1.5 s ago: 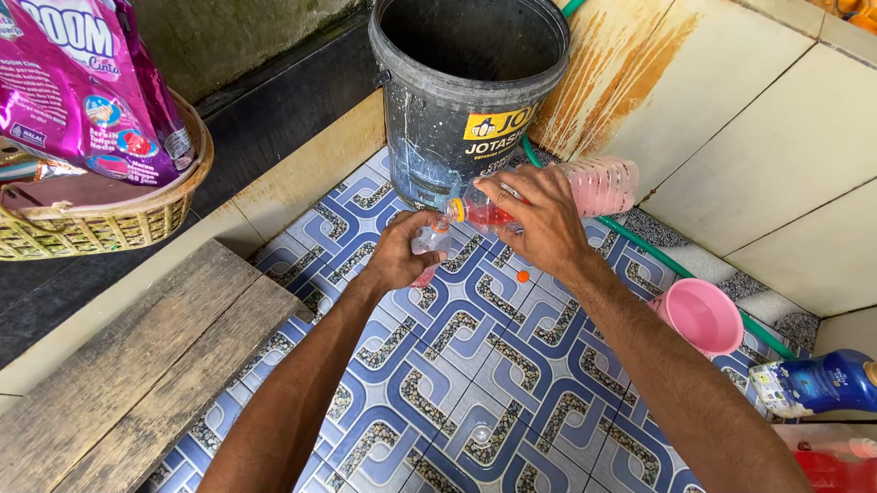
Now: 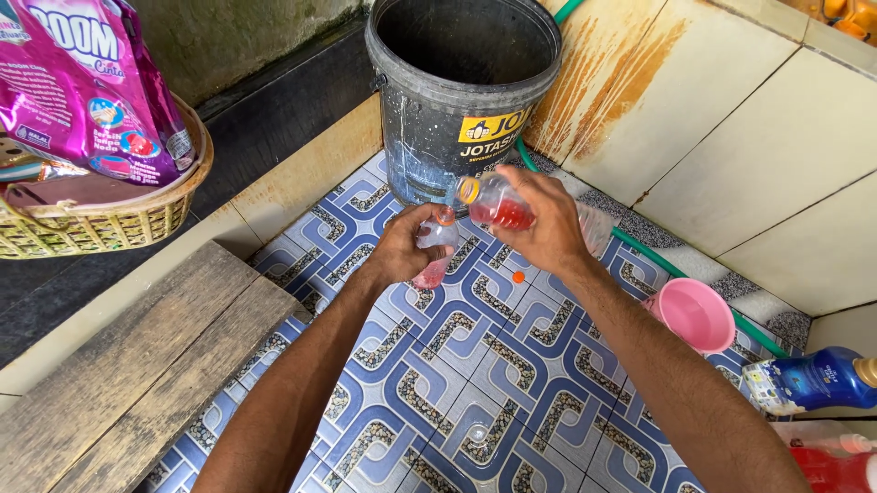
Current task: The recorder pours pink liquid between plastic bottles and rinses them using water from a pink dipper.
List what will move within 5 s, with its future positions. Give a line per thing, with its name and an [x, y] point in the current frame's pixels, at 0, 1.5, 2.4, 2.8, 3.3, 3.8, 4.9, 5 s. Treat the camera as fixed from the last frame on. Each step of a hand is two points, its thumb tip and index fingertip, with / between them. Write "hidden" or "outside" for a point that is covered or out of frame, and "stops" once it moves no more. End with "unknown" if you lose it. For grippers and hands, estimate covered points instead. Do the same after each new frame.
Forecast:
large ribbed clear plastic bottle with yellow neck ring: [537, 215] [563, 201] [561, 195] [566, 191] [558, 209] [526, 229] [567, 190] [568, 190]
left hand: [453, 252]/[451, 212] [456, 244]/[456, 203] [451, 267]/[454, 227] [453, 271]/[456, 230] [457, 264]/[460, 227] [458, 241]/[460, 198] [455, 259]/[457, 218] [456, 260]/[458, 219]
right hand: [491, 232]/[500, 163] [515, 227]/[515, 157] [514, 236]/[492, 181] [521, 236]/[490, 188] [515, 237]/[502, 178] [505, 226]/[540, 158] [525, 227]/[503, 170] [525, 228]/[501, 173]

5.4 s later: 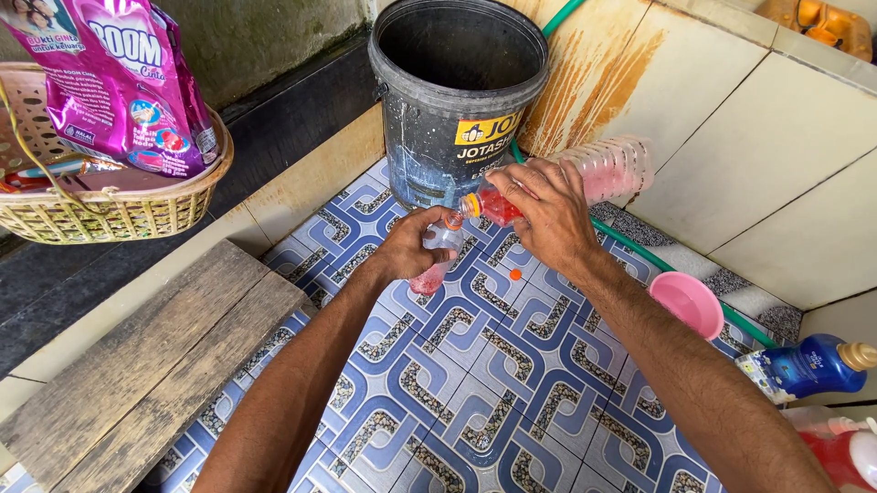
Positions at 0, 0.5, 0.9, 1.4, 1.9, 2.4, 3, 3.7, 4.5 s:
small clear plastic bottle with orange neck ring: [436, 253] [437, 255] [444, 245] [441, 202] [425, 178] [452, 210] [439, 241] [441, 253] [441, 256]
large ribbed clear plastic bottle with yellow neck ring: [560, 183] [563, 183] [546, 207] [509, 228] [553, 220] [521, 231] [560, 205] [562, 195] [563, 190]
left hand: [458, 257]/[460, 222] [459, 260]/[461, 223] [463, 247]/[465, 207] [442, 175]/[445, 145] [419, 124]/[437, 115] [472, 192]/[462, 150] [454, 250]/[457, 211] [455, 266]/[461, 225] [456, 271]/[463, 228]
right hand: [519, 224]/[492, 174] [523, 226]/[491, 178] [510, 227]/[516, 157] [536, 204]/[533, 173] [606, 161]/[541, 149] [521, 197]/[517, 169] [517, 231]/[521, 171] [520, 231]/[508, 179] [523, 234]/[501, 182]

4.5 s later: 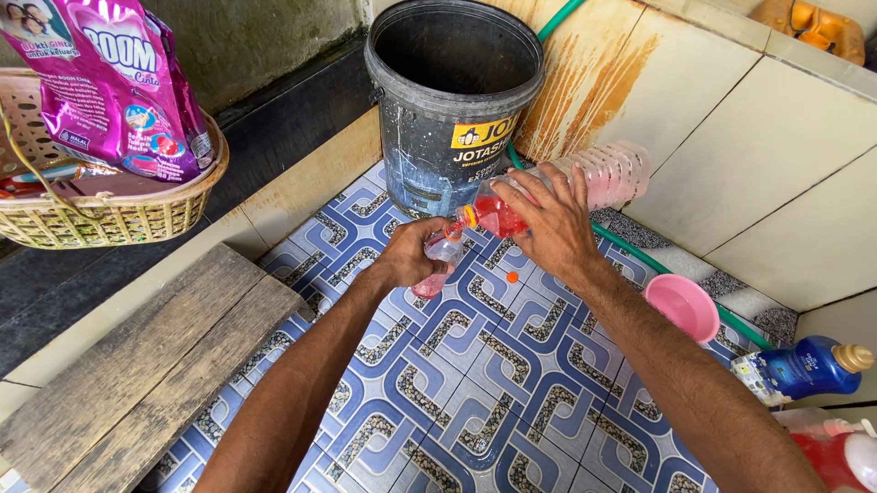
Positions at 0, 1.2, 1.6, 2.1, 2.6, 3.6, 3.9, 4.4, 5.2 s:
small clear plastic bottle with orange neck ring: [437, 259] [435, 259] [436, 261] [437, 260] [441, 238] [430, 225] [435, 254] [429, 263] [428, 267]
large ribbed clear plastic bottle with yellow neck ring: [558, 192] [559, 193] [556, 191] [557, 193] [521, 226] [512, 237] [515, 232] [525, 219] [526, 200]
left hand: [452, 274]/[459, 230] [450, 273]/[456, 229] [450, 274]/[456, 229] [451, 275]/[457, 230] [457, 238]/[455, 190] [439, 199]/[429, 164] [451, 255]/[444, 212] [440, 274]/[439, 236] [441, 277]/[441, 240]
right hand: [519, 236]/[495, 184] [520, 230]/[504, 181] [521, 236]/[495, 184] [520, 238]/[498, 184] [503, 236]/[528, 168] [506, 218]/[516, 177] [499, 254]/[516, 188] [494, 248]/[482, 199] [495, 240]/[468, 204]

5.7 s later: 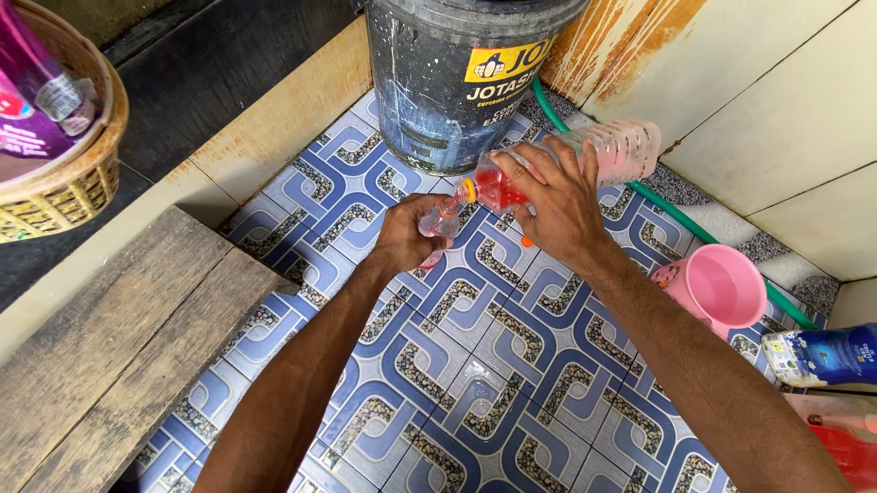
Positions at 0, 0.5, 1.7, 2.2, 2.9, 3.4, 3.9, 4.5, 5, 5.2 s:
small clear plastic bottle with orange neck ring: [434, 234] [447, 209] [460, 237] [459, 239] [481, 210] [495, 194] [478, 184] [438, 207] [441, 235] [442, 239]
large ribbed clear plastic bottle with yellow neck ring: [565, 167] [557, 178] [637, 159] [636, 154] [565, 216] [579, 212] [555, 217] [566, 189] [597, 177] [604, 167]
left hand: [451, 247]/[451, 200] [466, 215]/[461, 158] [483, 253]/[490, 197] [483, 257]/[488, 197] [504, 213]/[499, 143] [514, 185]/[506, 114] [498, 181]/[497, 116] [463, 213]/[459, 157] [468, 247]/[469, 198] [470, 250]/[473, 200]
right hand: [520, 211]/[496, 156] [536, 206]/[561, 119] [574, 207]/[554, 144] [575, 210]/[549, 149] [594, 198]/[602, 137] [646, 172]/[610, 139] [557, 203]/[573, 137] [537, 222]/[552, 131] [555, 222]/[545, 147] [560, 217]/[542, 150]

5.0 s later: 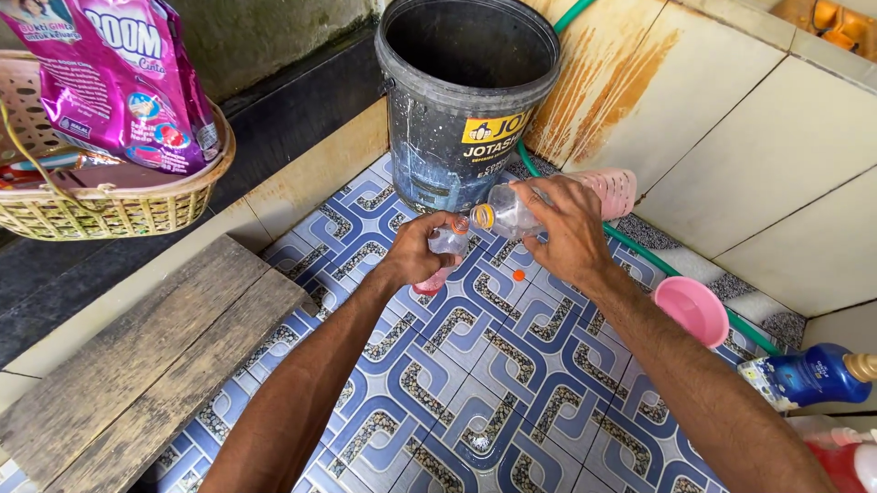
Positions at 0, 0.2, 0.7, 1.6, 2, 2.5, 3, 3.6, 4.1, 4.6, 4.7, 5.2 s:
small clear plastic bottle with orange neck ring: [440, 255] [441, 258] [444, 260] [453, 249] [451, 230] [460, 222] [452, 220] [451, 235] [442, 251] [444, 261] stops
large ribbed clear plastic bottle with yellow neck ring: [555, 204] [561, 197] [566, 190] [544, 208] [517, 230] [522, 253] [525, 235] [545, 220] [568, 200] [575, 196] stops
left hand: [461, 264]/[462, 225] [463, 267]/[465, 227] [465, 269]/[468, 232] [466, 242]/[466, 203] [453, 209]/[459, 174] [459, 209]/[471, 159] [462, 209]/[468, 167] [461, 224]/[463, 183] [463, 259]/[469, 223] [460, 275]/[467, 240] stops
right hand: [527, 240]/[515, 182] [532, 237]/[514, 185] [532, 233]/[508, 185] [521, 233]/[523, 167] [514, 234]/[534, 167] [535, 216]/[521, 186] [514, 238]/[527, 179] [518, 248]/[524, 181] [527, 242]/[521, 181] [530, 239]/[517, 190] [530, 241]/[516, 192] [529, 248]/[507, 195]

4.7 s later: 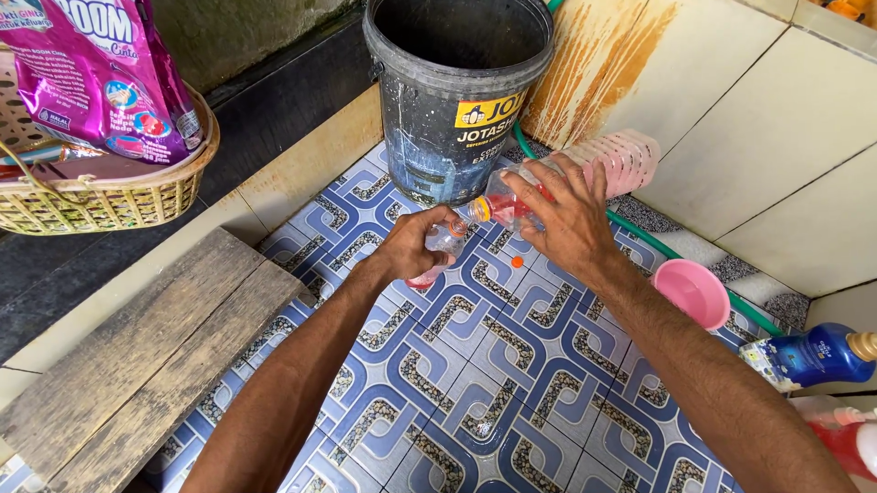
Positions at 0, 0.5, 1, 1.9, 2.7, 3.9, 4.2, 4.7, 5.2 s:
small clear plastic bottle with orange neck ring: [436, 251] [438, 254] [438, 255] [449, 246] [454, 205] [442, 246] stops
large ribbed clear plastic bottle with yellow neck ring: [569, 178] [566, 174] [569, 173] [541, 208] [521, 215] [568, 171] [572, 164] stops
left hand: [452, 264]/[460, 226] [455, 267]/[461, 228] [457, 268]/[462, 230] [467, 251]/[467, 211] [469, 196]/[465, 152] [464, 252]/[462, 216] stops
right hand: [523, 227]/[507, 176] [522, 233]/[498, 180] [525, 230]/[500, 181] [525, 219]/[542, 153] [520, 205]/[541, 154] [528, 218]/[513, 160] [532, 213]/[511, 162] [529, 219]/[503, 166] [530, 222]/[505, 166]

